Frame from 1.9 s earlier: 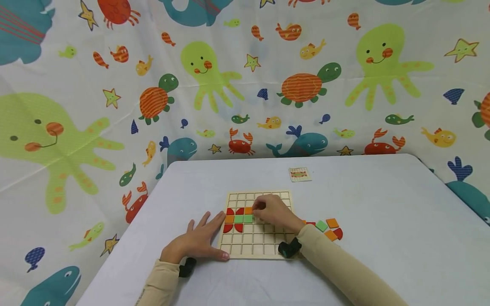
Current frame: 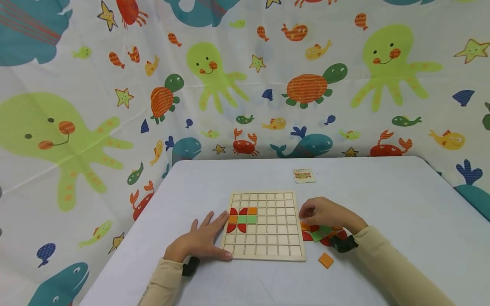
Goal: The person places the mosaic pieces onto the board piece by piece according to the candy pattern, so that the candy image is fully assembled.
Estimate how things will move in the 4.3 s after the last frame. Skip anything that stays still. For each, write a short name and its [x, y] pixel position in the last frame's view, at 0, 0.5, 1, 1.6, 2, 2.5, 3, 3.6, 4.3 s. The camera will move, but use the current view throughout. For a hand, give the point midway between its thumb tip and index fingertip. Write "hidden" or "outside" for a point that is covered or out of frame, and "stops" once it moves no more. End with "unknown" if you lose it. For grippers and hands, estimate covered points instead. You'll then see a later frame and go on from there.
orange square tile: [305, 227] [304, 225] [305, 219] [298, 218] [288, 219] [271, 217] [257, 220] [252, 224] [250, 227]
right hand: [297, 222] [300, 228] [298, 223] [294, 216] [283, 217] [267, 216] [254, 219] [249, 222] [248, 226]

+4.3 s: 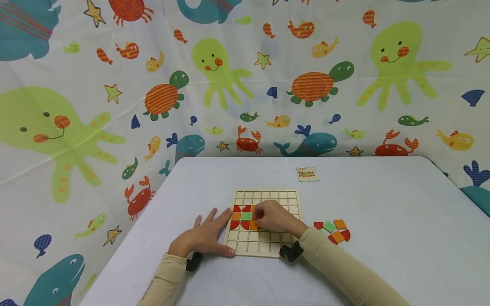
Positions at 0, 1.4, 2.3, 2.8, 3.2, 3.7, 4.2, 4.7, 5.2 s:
right hand: [251, 224] [261, 211] [296, 202] [308, 205] [315, 211] [329, 218] [337, 224] [338, 225] [332, 217]

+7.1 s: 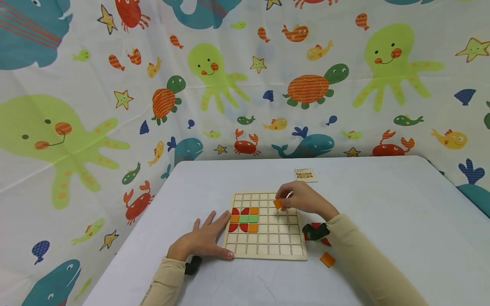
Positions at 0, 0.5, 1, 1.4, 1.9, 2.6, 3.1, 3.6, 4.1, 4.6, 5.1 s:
orange square tile: [279, 204] [269, 206] [264, 209] stops
right hand: [274, 203] [265, 205] [260, 207] [260, 208] [259, 209] [260, 209] [259, 208] [264, 205] [279, 204] [295, 209] [316, 219]

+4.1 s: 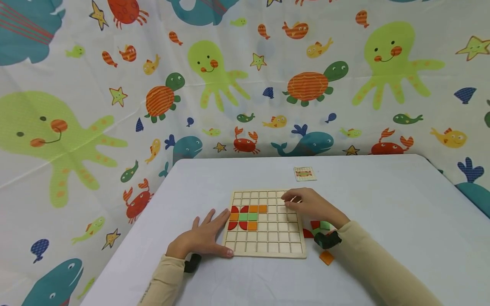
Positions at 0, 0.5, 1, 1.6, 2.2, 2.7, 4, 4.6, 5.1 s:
green square tile: [325, 225] [325, 225] [325, 225] [323, 225] [322, 219] [316, 209] [271, 203] [264, 210] [263, 214]
right hand: [279, 203] [295, 207] [315, 217] [319, 225] [319, 221] [312, 209] [268, 202] [261, 209] [261, 212]

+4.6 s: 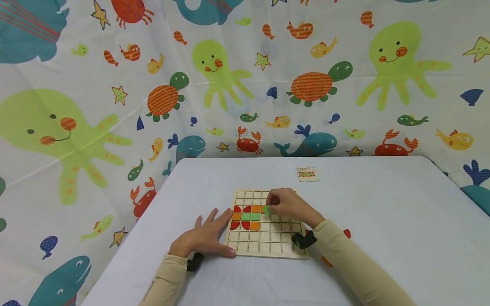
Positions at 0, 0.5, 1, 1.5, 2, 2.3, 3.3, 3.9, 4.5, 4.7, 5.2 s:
right hand: [264, 209] [263, 212] [264, 212] [263, 214] [262, 217] [262, 217] [295, 212] [320, 225] [328, 232] [331, 236] [333, 240]

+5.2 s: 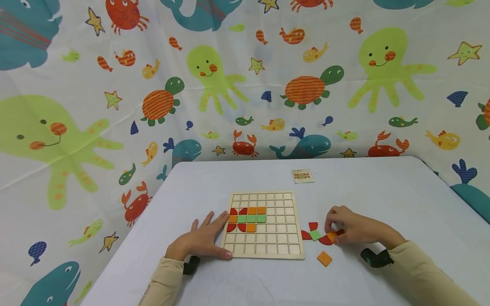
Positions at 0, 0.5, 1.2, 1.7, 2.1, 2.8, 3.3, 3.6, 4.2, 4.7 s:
orange square tile: [333, 236] [330, 229] [308, 215] [282, 213] [268, 216] [263, 221] [261, 224] [261, 225] stops
right hand: [327, 240] [324, 230] [301, 214] [276, 212] [264, 214] [259, 220] [257, 222] [256, 223] [256, 227] [256, 227]

